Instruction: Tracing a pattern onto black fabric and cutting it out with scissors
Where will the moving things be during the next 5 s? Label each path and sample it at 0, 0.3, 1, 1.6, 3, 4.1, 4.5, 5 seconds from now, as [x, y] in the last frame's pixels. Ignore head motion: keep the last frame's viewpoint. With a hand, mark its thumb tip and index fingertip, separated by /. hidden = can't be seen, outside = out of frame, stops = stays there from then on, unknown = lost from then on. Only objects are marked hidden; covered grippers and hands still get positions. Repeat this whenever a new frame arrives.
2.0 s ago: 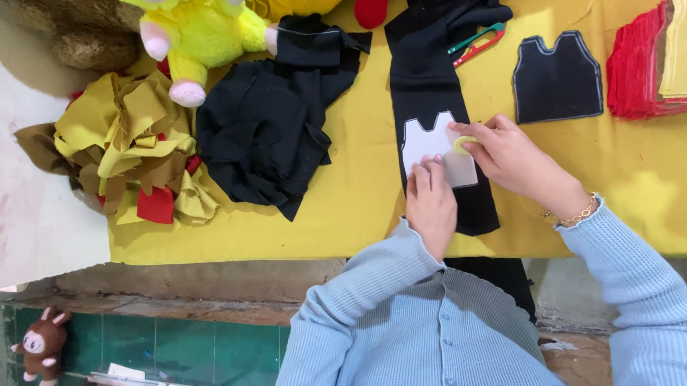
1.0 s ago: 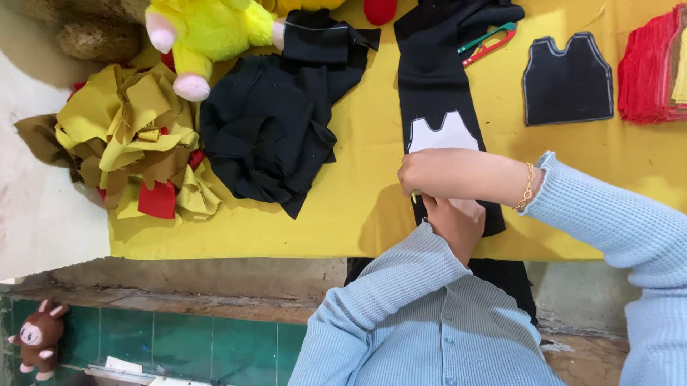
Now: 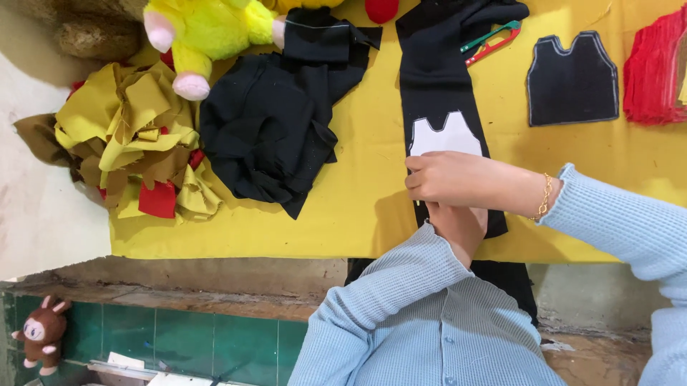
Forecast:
white paper vest pattern: [444, 140] [444, 140] [444, 140] [444, 140] [367, 168] [377, 191] stops
round yellow tailor's chalk: [418, 202] [416, 178] [409, 151] [418, 118] [484, 98] [423, 180] [421, 182] [427, 174]
left hand: [461, 192]/[453, 178] [461, 189]/[454, 174] [472, 200]/[445, 163] [459, 189]/[446, 159] [377, 203]/[361, 182] [416, 174]/[430, 119] stops
right hand: [424, 182]/[414, 191] [424, 163]/[413, 171] [415, 133]/[412, 130] [423, 118]/[417, 113] [485, 92]/[483, 109] [421, 184]/[436, 196] [420, 185]/[437, 198] [427, 171]/[436, 183]

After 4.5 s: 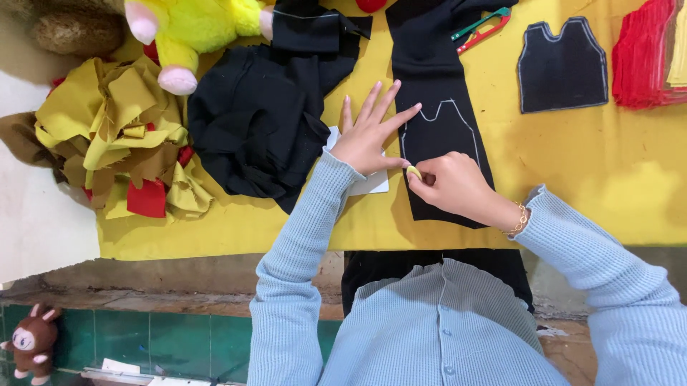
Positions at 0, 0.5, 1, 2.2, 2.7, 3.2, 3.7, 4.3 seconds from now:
red and green thread snips: [482, 29] [482, 29] [482, 29] [482, 29] [482, 29] [482, 29] [482, 29] [481, 51]
left hand: [407, 167]/[419, 109] [407, 165]/[419, 109] [407, 167]/[419, 109] [408, 168]/[419, 110] [408, 166]/[419, 111] [408, 166]/[419, 110] [420, 122]/[382, 109] [399, 77]/[393, 75]
right hand: [413, 175]/[429, 188] [419, 162]/[428, 173] [415, 173]/[424, 178] [416, 175]/[427, 181] [407, 185]/[413, 181] [412, 181]/[421, 181] [506, 57]/[518, 35] [480, 62]/[483, 59]

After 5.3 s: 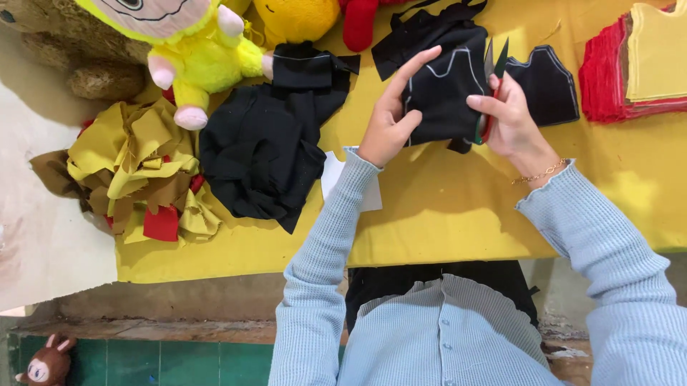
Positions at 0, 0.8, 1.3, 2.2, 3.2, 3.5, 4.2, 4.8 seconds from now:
black fabric strip with chalk outline: [442, 94] [460, 85] [458, 93] [437, 96] [441, 111] [440, 112] [430, 96] [429, 91]
red and green thread snips: [489, 94] [506, 76] [498, 83] [478, 96] [480, 93] [478, 97] [471, 112] [472, 130]
left hand: [415, 116]/[435, 54] [458, 122]/[438, 60] [452, 112]/[449, 71] [420, 96]/[433, 91] [443, 108]/[449, 78] [448, 107]/[451, 80] [436, 100]/[435, 72] [433, 101]/[425, 63]
right hand: [469, 100]/[495, 88] [489, 71]/[499, 74] [480, 75]/[481, 69] [448, 106]/[472, 89] [453, 111]/[482, 93] [455, 107]/[483, 95] [476, 86]/[460, 90] [458, 103]/[455, 122]

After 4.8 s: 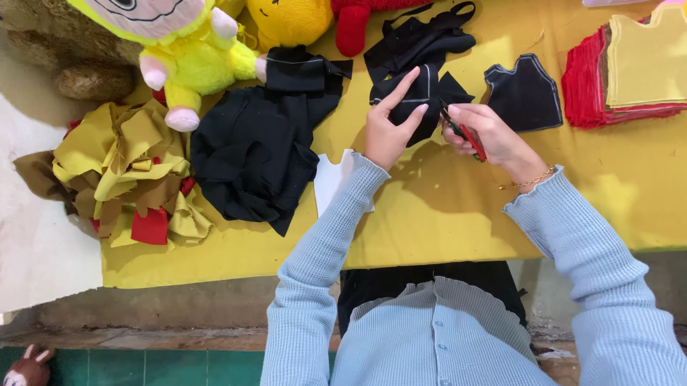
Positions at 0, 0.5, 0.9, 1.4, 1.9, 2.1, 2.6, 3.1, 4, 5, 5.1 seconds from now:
left hand: [425, 106]/[417, 69] [426, 108]/[420, 72] [426, 109]/[420, 73] [427, 109]/[420, 70] [428, 110]/[420, 71] [427, 110]/[421, 71] [425, 109]/[423, 74] [424, 109]/[417, 69] [428, 112]/[425, 70] [430, 116]/[430, 79] [426, 115]/[424, 73]
right hand: [449, 108]/[446, 127] [444, 111]/[452, 135] [444, 112]/[452, 135] [446, 115]/[430, 122] [445, 114]/[433, 123] [447, 112]/[435, 119] [448, 110]/[442, 127] [444, 115]/[435, 131] [445, 115]/[440, 129] stops

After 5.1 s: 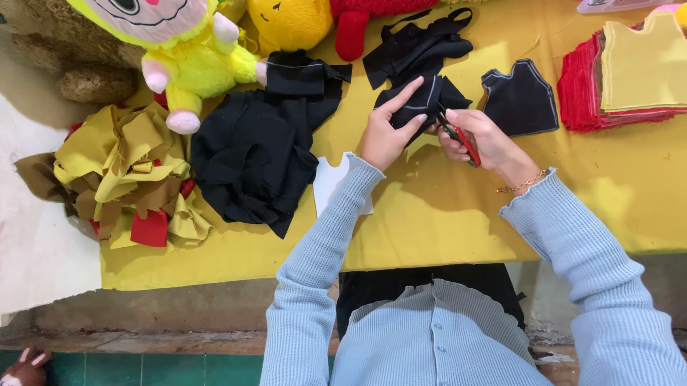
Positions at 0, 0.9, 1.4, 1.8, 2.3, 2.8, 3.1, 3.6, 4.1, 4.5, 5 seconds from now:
black fabric strip with chalk outline: [424, 100] [423, 95] [422, 92] [424, 95] [425, 95] [419, 101] [417, 109] [420, 116] [419, 103] [420, 96] [419, 103]
red and green thread snips: [457, 137] [459, 141] [462, 141] [463, 142] [464, 143] [464, 122] [464, 123] [462, 127] [465, 121] [458, 127] [465, 121]
left hand: [424, 118]/[422, 77] [423, 115]/[414, 71] [420, 117]/[410, 67] [423, 119]/[415, 69] [425, 120]/[417, 70] [419, 114]/[421, 84] [429, 126]/[436, 91] [434, 129]/[442, 103] [423, 115]/[425, 80] [422, 112]/[419, 68] [435, 122]/[445, 105]
right hand: [447, 112]/[439, 128] [441, 120]/[442, 142] [444, 121]/[442, 141] [442, 123]/[446, 144] [442, 123]/[449, 145] [463, 98]/[442, 107] [464, 99]/[445, 105] [460, 107]/[441, 109] [464, 100]/[446, 105] [453, 107]/[439, 120] [443, 122]/[445, 123]

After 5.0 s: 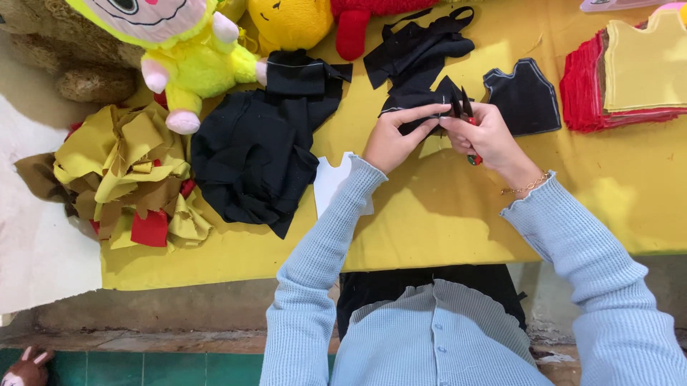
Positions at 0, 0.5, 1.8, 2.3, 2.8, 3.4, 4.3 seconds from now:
red and green thread snips: [467, 121] [468, 127] [463, 141] stops
left hand: [437, 122]/[447, 105] [422, 113]/[424, 76] [425, 121]/[432, 82] [425, 120]/[432, 79] [427, 122]/[434, 80] [418, 105]/[419, 75] [429, 117]/[430, 83]
right hand: [444, 122]/[446, 123] [468, 94]/[444, 119] [446, 122]/[440, 137] [445, 123]/[440, 138] [444, 123]/[441, 139] stops

